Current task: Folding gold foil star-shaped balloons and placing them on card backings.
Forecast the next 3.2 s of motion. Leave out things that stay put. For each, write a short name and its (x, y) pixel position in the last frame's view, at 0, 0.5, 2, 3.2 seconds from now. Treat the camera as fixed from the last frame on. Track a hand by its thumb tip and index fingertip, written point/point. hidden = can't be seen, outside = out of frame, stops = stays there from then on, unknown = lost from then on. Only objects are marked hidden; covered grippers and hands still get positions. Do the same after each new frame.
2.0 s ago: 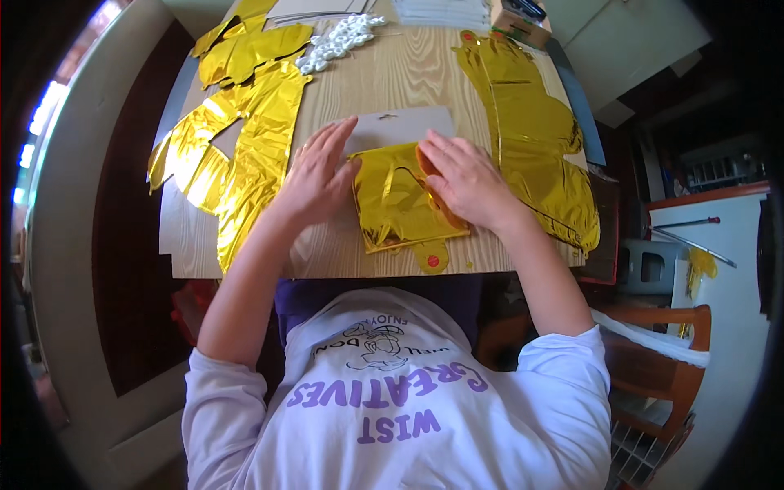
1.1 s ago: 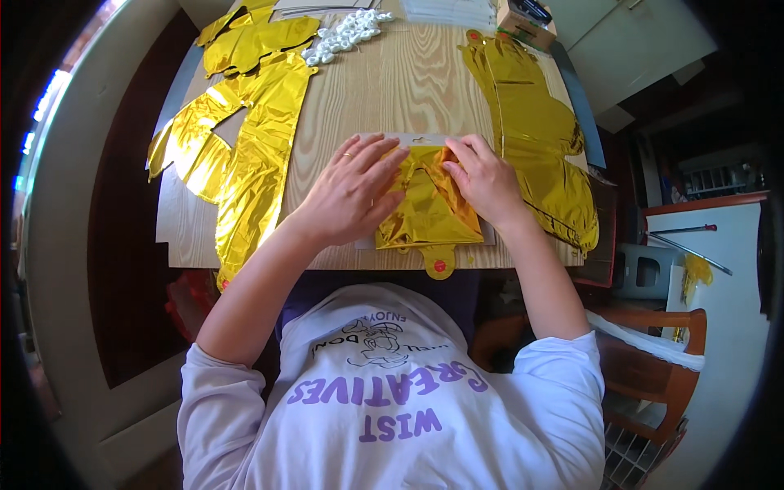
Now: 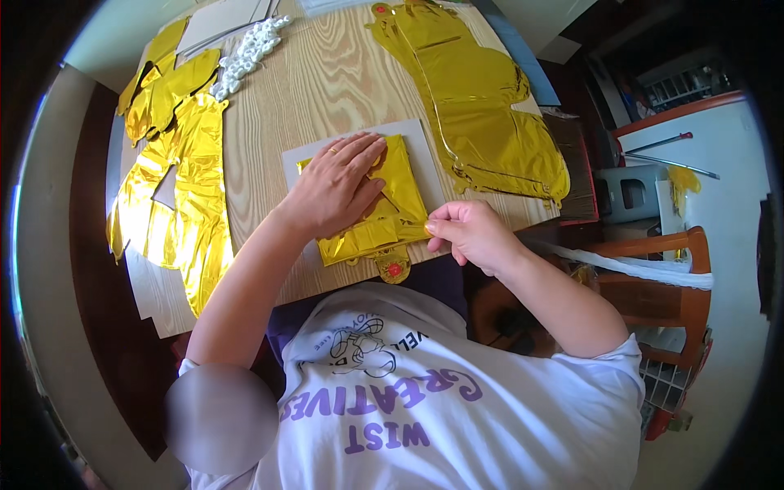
left hand: (378, 184)/(379, 141) (378, 176)/(383, 134) (401, 215)/(393, 138) (392, 141)/(380, 130)
right hand: (426, 221)/(427, 229) (418, 214)/(421, 219) (423, 226)/(419, 196) (415, 229)/(405, 172)

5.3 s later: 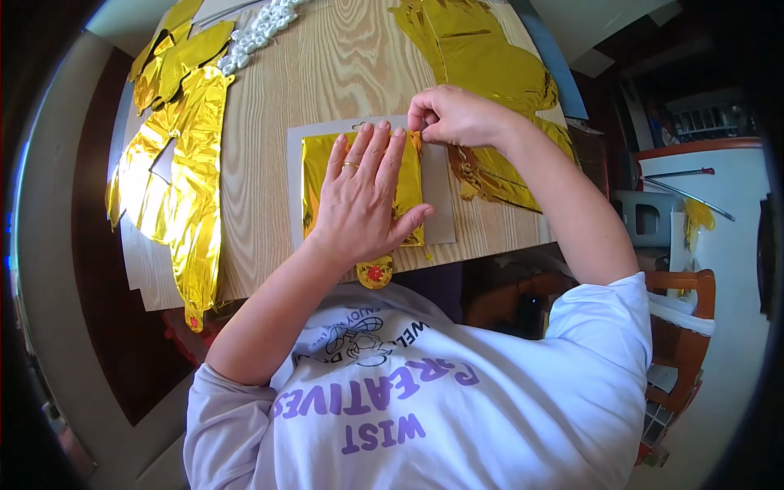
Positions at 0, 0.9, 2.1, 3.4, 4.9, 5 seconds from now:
right hand: (423, 137)/(418, 128) (425, 134)/(424, 131) (411, 121)/(409, 123) (412, 126)/(420, 124) (409, 188)/(411, 136) (413, 192)/(414, 135)

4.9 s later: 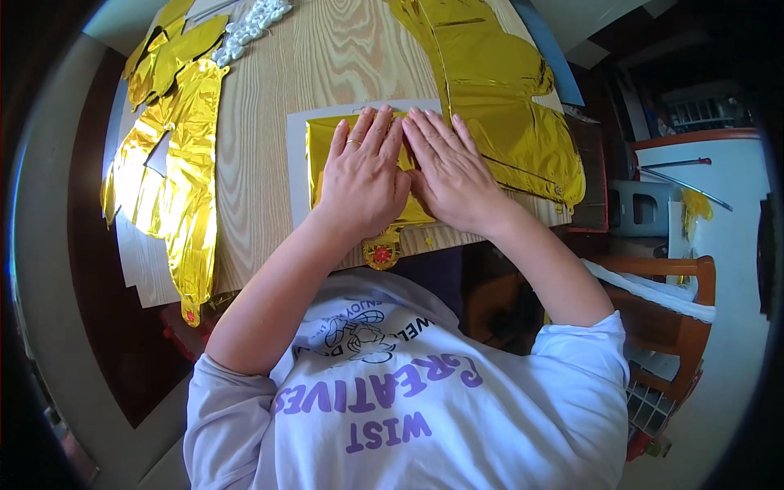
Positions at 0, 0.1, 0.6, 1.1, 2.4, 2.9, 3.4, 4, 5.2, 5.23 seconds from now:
left hand: (402, 169)/(396, 119) (403, 171)/(396, 118) (364, 175)/(341, 122) (308, 135)/(316, 116) (311, 125)/(310, 143) (325, 121)/(307, 147) (320, 122)/(305, 140) (316, 128)/(306, 114) (351, 192)/(331, 120) (351, 193)/(331, 121)

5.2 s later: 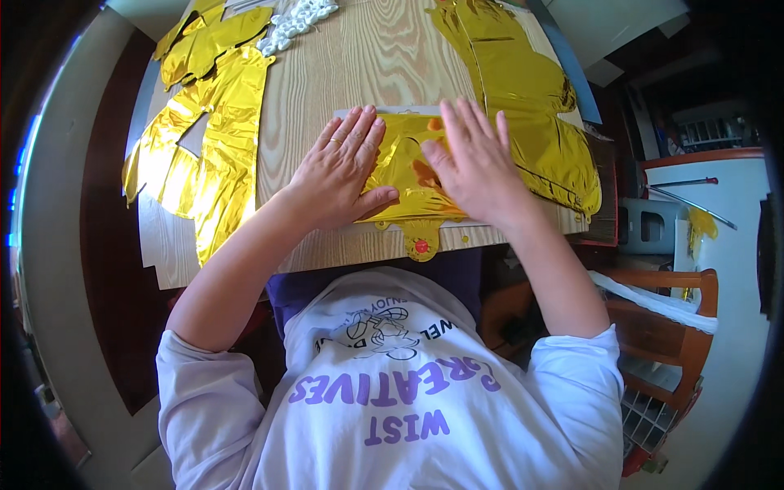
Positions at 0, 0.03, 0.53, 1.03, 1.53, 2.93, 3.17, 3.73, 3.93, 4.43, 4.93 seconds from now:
folded gold foil balloon: (412, 169) (413, 169) (406, 170) (403, 170) (414, 170) (399, 182) (406, 179) (391, 182) stops
left hand: (392, 189)/(377, 120) (392, 190)/(377, 120) (387, 184)/(374, 117) (376, 214)/(378, 125) (446, 180)/(406, 110) (396, 194)/(344, 137) (398, 190)/(346, 134) (391, 196)/(345, 136) (379, 239)/(373, 179) (370, 244)/(379, 199) (365, 242)/(381, 213)
right hand: (422, 144)/(450, 99) (417, 151)/(446, 104) (415, 181)/(437, 123) unknown

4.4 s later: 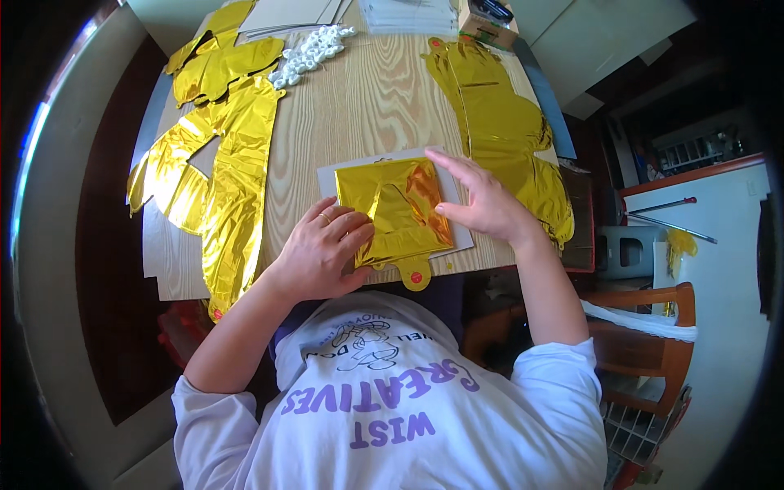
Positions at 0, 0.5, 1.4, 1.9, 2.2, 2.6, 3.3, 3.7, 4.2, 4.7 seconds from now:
folded gold foil balloon: (393, 211) (390, 210) (393, 208) (397, 209) (397, 210) (398, 211) (396, 193) (401, 203) (400, 178) (403, 204)
small white ribbon coil: hidden hidden hidden hidden (285, 76) (347, 145) (388, 214) (383, 207) (383, 207) hidden
left hand: (365, 268)/(375, 227) (361, 265)/(377, 240) (359, 267)/(367, 249) (364, 266)/(372, 243) (368, 266)/(377, 242) (366, 262)/(372, 240) (350, 203)/(349, 195) (348, 190)/(348, 182) (347, 175)/(347, 169) (361, 253)/(376, 223)
right hand: (442, 209)/(429, 152) (436, 217)/(421, 172) (439, 219)/(425, 177) (401, 159)/(390, 137) (301, 87)/(304, 81) (383, 149)/(386, 147) (415, 237)/(419, 207) (438, 277)/(424, 257) (416, 191)/(432, 167) (485, 208)/(480, 178)

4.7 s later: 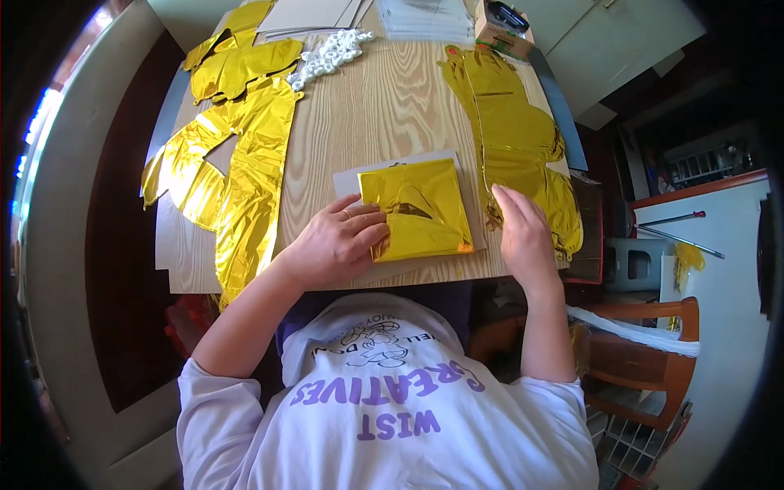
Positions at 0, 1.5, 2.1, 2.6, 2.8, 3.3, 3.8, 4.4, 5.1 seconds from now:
clear plastic bag: hidden (424, 14) (425, 17) (416, 10) (426, 18) (413, 72) (392, 126) (391, 119) (435, 87)
left hand: (372, 255)/(388, 227) (378, 241)/(390, 200) (374, 234)/(390, 201) (394, 250)/(384, 189) (398, 251)/(389, 190) (387, 148)/(384, 99) (383, 153)/(382, 147) (380, 134)/(377, 131) (419, 139)/(403, 102)
right hand: (495, 216)/(491, 186) (429, 14)/(450, 17) (436, 21)/(443, 24) (410, 31)/(430, 34) (432, 31)/(439, 35) (450, 109)/(464, 107) (437, 172)/(439, 156) (412, 174)/(419, 152) (425, 121)/(412, 119)

